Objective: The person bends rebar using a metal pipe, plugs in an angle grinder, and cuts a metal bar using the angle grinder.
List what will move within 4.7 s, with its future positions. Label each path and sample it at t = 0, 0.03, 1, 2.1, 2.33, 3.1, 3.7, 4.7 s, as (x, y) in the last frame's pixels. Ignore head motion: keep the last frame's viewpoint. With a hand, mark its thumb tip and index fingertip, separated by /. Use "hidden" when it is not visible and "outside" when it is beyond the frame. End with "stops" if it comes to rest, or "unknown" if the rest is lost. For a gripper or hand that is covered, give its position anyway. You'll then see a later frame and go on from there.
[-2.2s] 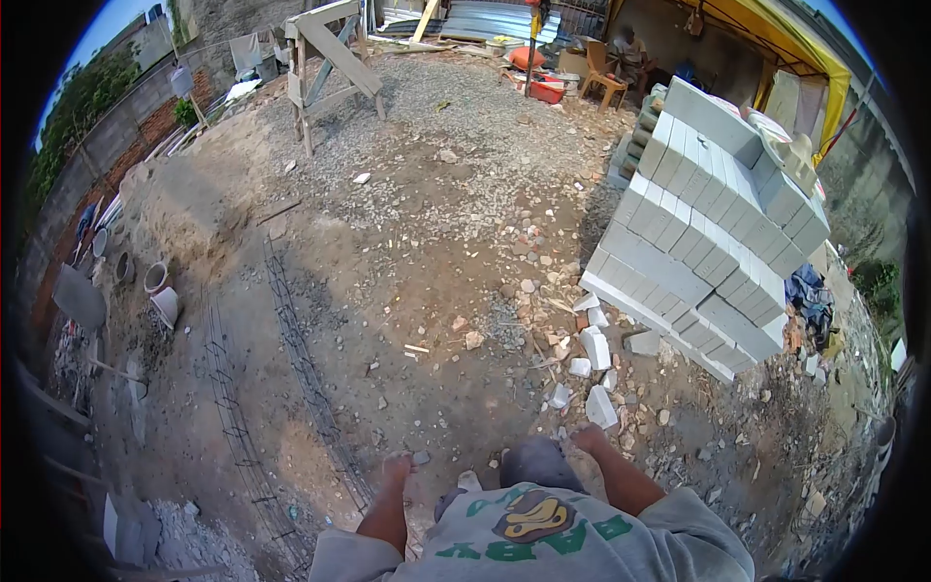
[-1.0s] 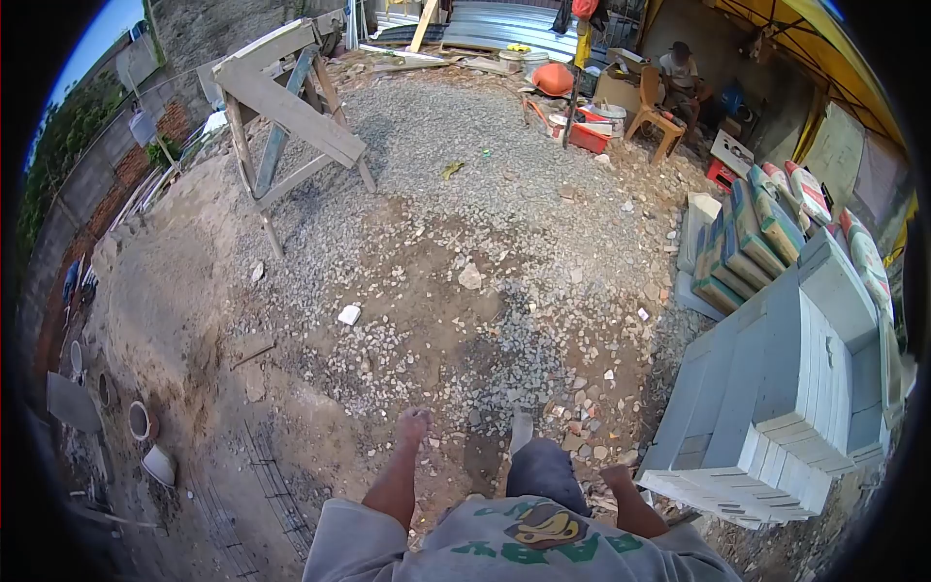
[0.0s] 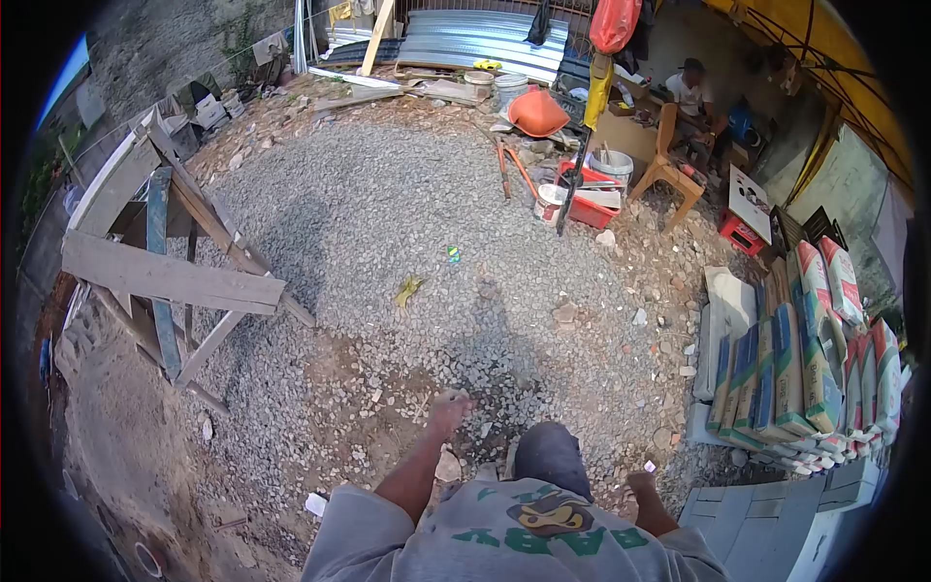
left hand: (464, 396)/(467, 402) (464, 383)/(467, 389) (439, 207)/(440, 211) (449, 123)/(450, 128) (443, 142)/(443, 147) (474, 127)/(474, 131) (508, 115)/(509, 118) (503, 143)/(502, 145)
right hand: (626, 480)/(619, 483) (627, 477)/(621, 482) (514, 213)/(520, 220) (524, 159)/(528, 166) (521, 175)/(526, 182) (532, 144)/(535, 150) (531, 135)/(534, 141) (548, 175)/(549, 177)

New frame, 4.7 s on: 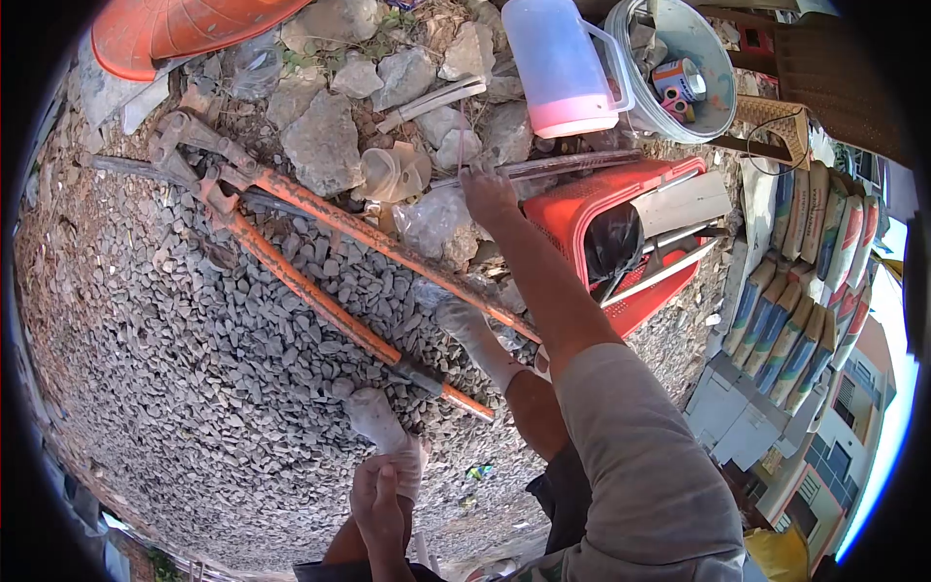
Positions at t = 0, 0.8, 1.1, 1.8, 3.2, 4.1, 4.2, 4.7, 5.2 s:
rusty rectangular metal tube: (535, 169) (457, 354) (316, 471) (295, 561) hidden outside outside outside outside
left hand: (386, 466)/(390, 461) (405, 504)/(327, 487) (310, 518)/(259, 505) outside unknown
right hand: (469, 186)/(469, 176) (527, 369)/(515, 302) (375, 500)/(375, 403) (613, 354)/(615, 351) unknown

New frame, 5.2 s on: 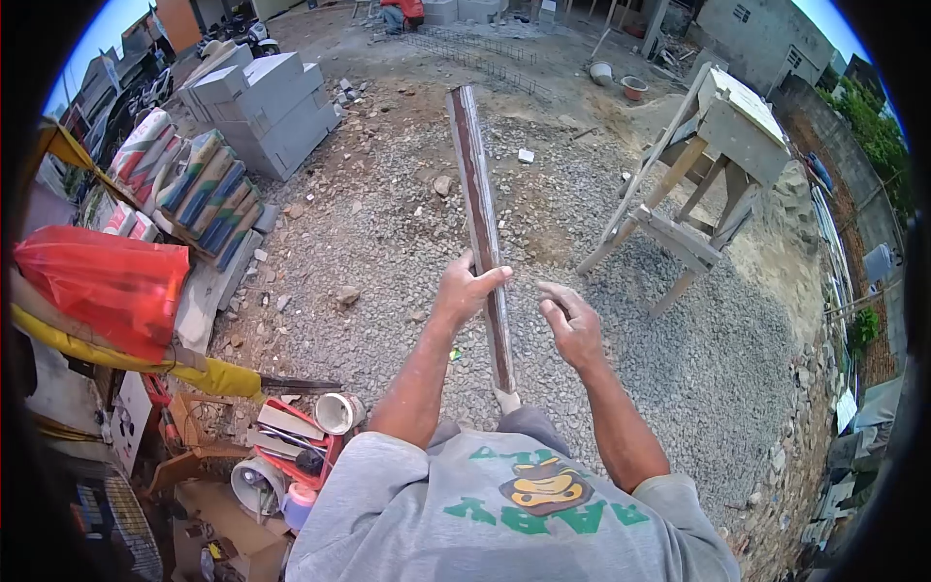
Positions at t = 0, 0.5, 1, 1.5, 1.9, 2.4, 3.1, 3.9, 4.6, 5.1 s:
rusty rectangular metal tube: (484, 240) (447, 363) (423, 388) (411, 360) (403, 278) (299, 253) (228, 247) (174, 293) (124, 298) (175, 319)
left hand: (508, 274)/(496, 263) (475, 372)/(455, 354) (405, 470)/(396, 473) (374, 457)/(373, 460) (395, 402)/(393, 408) (334, 310)/(311, 314) (256, 268)/(251, 276) (206, 305)/(205, 317) (160, 343)/(160, 349) (176, 351)/(181, 356)
right hand: (550, 307)/(545, 292) (474, 350)/(470, 359) (443, 363)/(450, 373) (424, 337)/(432, 347) (413, 271)/(420, 280) (324, 278)/(330, 285) (268, 217)/(271, 219) (196, 281)/(202, 280) (139, 305)/(142, 306) (186, 315)/(189, 313)

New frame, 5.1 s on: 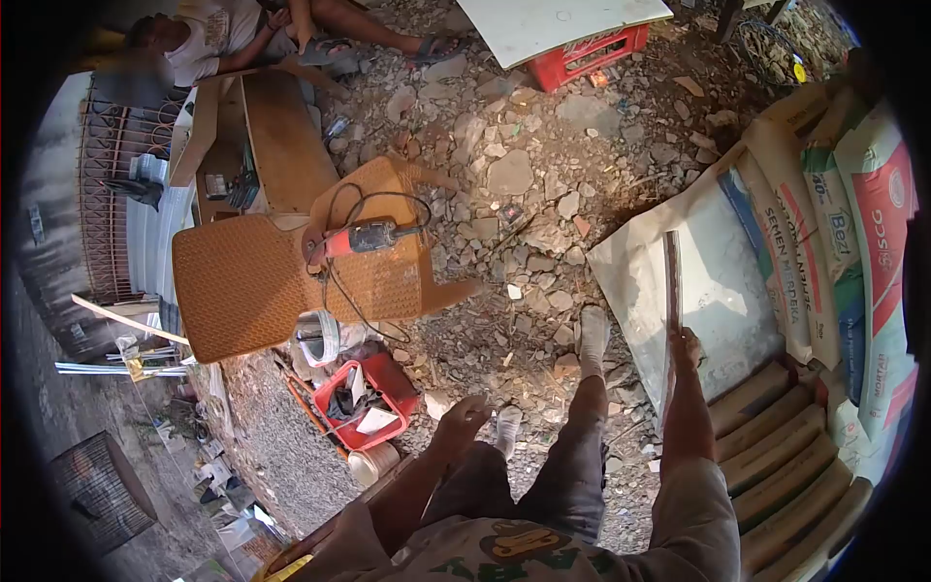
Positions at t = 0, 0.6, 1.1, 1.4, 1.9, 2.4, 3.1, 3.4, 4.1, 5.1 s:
rusty rectangular metal tube: (673, 320) (687, 295) stops
red and black corded angle grinder: (354, 240) (354, 240) (354, 240) (347, 243) (377, 268) (778, 221) hidden hidden hidden hidden
left hand: (485, 414)/(480, 402) (415, 348)/(402, 343) (321, 275)/(306, 266) (313, 278)/(313, 280) (228, 260)/(238, 268) unknown
right hand: (672, 331)/(675, 333) (675, 270)/(680, 274) (407, 233)/(407, 207) (362, 252)/(353, 224) (385, 298)/(396, 258) (709, 139)/(732, 144) unknown

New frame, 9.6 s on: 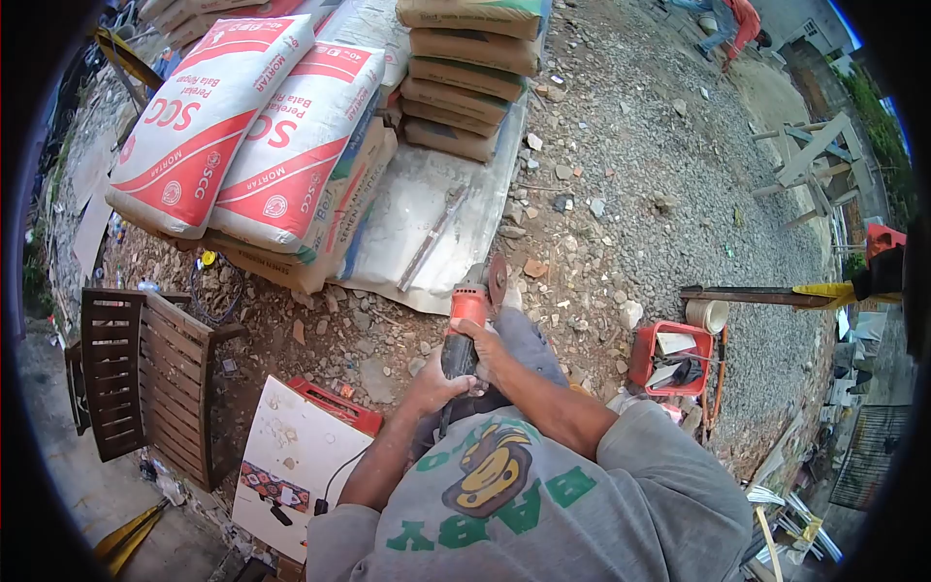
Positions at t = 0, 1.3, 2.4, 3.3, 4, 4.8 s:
rusty rectangular metal tube: (433, 239) (433, 239) (409, 237) (388, 246) stops
red and black corded angle grinder: (465, 320) (588, 211) (459, 205) (440, 240) stops
left hand: (474, 381)/(457, 355) (578, 228)/(558, 218) (410, 248)/(399, 233) (391, 264)/(374, 262) (451, 262)/(438, 262) (542, 227)/(534, 227)
right hand: (456, 324)/(456, 328) (577, 215)/(572, 226) (450, 208)/(461, 209) (432, 249)/(448, 237) (497, 271)/(503, 269) (609, 282)/(613, 284)

